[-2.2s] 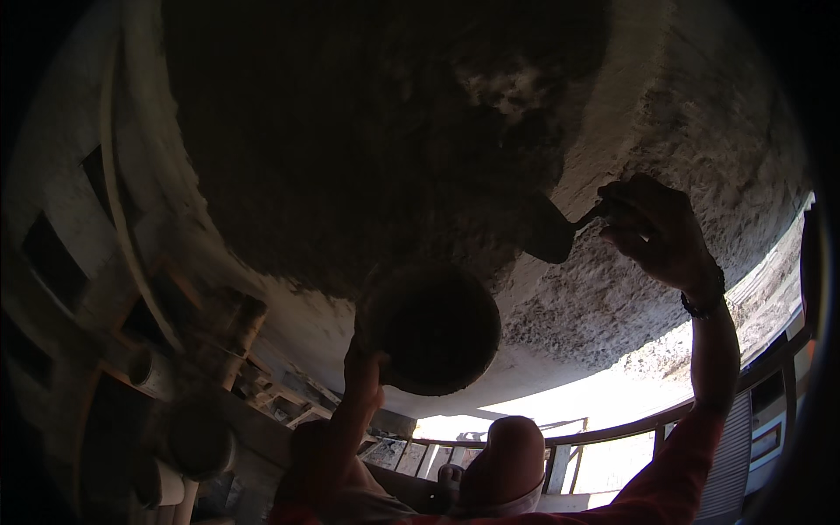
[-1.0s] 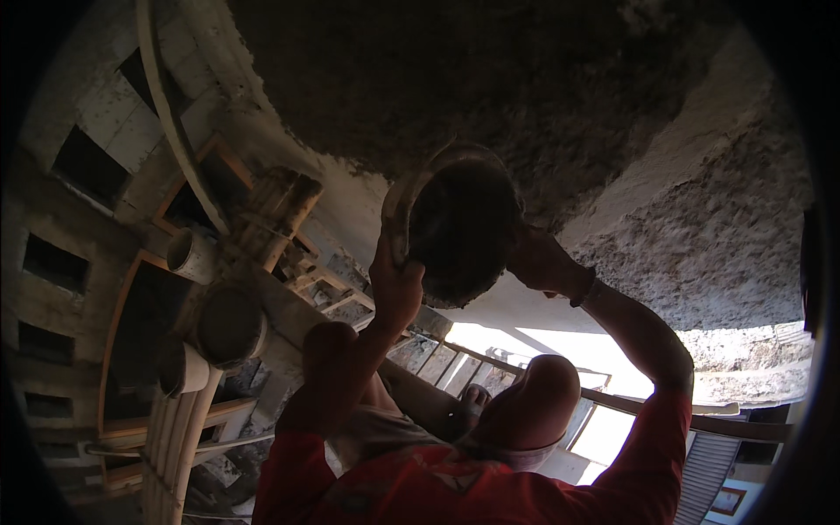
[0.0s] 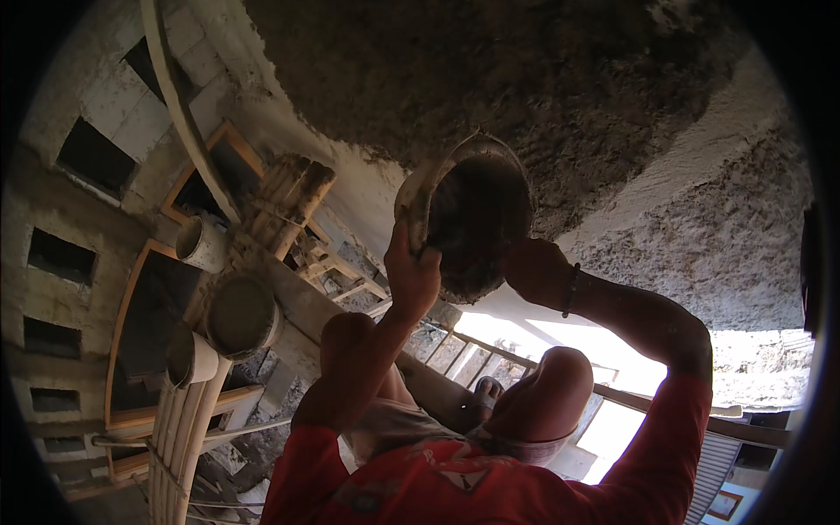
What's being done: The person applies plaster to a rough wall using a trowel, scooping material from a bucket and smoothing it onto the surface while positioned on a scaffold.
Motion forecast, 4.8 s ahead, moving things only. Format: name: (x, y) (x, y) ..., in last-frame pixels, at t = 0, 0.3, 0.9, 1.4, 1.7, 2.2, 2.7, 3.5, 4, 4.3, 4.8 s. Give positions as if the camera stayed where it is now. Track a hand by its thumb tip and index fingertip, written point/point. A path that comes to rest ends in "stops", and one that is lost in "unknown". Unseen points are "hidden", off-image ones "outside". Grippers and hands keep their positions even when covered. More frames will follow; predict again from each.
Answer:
mortar-stained plastic bucket: (466, 217) (473, 211) (475, 216) (463, 222) (460, 218) (463, 214) (471, 231) (462, 208) (485, 215) (478, 221) (451, 247)
metal plastering trowel: hidden (485, 230) (481, 221) (478, 247) (471, 259) (459, 240) (485, 254) (477, 230) (599, 201) (718, 276) hidden
left hand: (430, 251)/(418, 216) (428, 245)/(420, 209) (429, 244)/(422, 208) (422, 245)/(418, 212) (425, 250)/(414, 212) (422, 247)/(413, 202) (431, 255)/(431, 227) (420, 257)/(410, 217) (437, 246)/(428, 219) (430, 259)/(414, 230) (397, 286)/(378, 265)
right hand: (513, 258)/(513, 251) (516, 259)/(512, 246) (520, 254)/(514, 243) (517, 266)/(509, 253) (507, 274)/(500, 262) (506, 246)/(505, 243) (517, 257)/(517, 254) (506, 271)/(500, 268) (649, 265)/(652, 229) unknown

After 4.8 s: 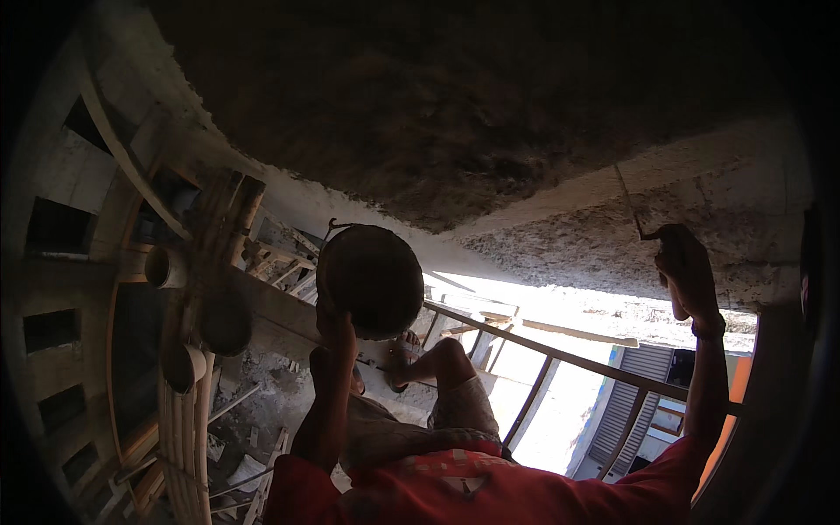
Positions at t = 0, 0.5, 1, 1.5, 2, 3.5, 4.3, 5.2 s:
mortar-stained plastic bucket: (370, 281) (337, 286) (273, 282) (221, 272) (201, 384) (180, 378) (169, 401) (249, 467)
metal plastering trowel: (638, 226) (450, 287) (352, 303) (305, 348) (374, 472) (273, 443) (247, 422) (561, 36)
left hand: (347, 306)/(334, 292) (310, 337)/(275, 294) (239, 354)/(202, 310) (181, 339)/(165, 317) (198, 435)/(176, 420) (196, 425)/(168, 411) (178, 472)/(137, 434) (251, 492)/(246, 487)
right hand: (656, 261)/(653, 243) (514, 321)/(498, 307) (393, 315)/(380, 308) (367, 385)/(346, 346) (499, 426)/(457, 395) (357, 453)/(335, 431) (285, 423)/(260, 392) (546, 29)/(533, 35)

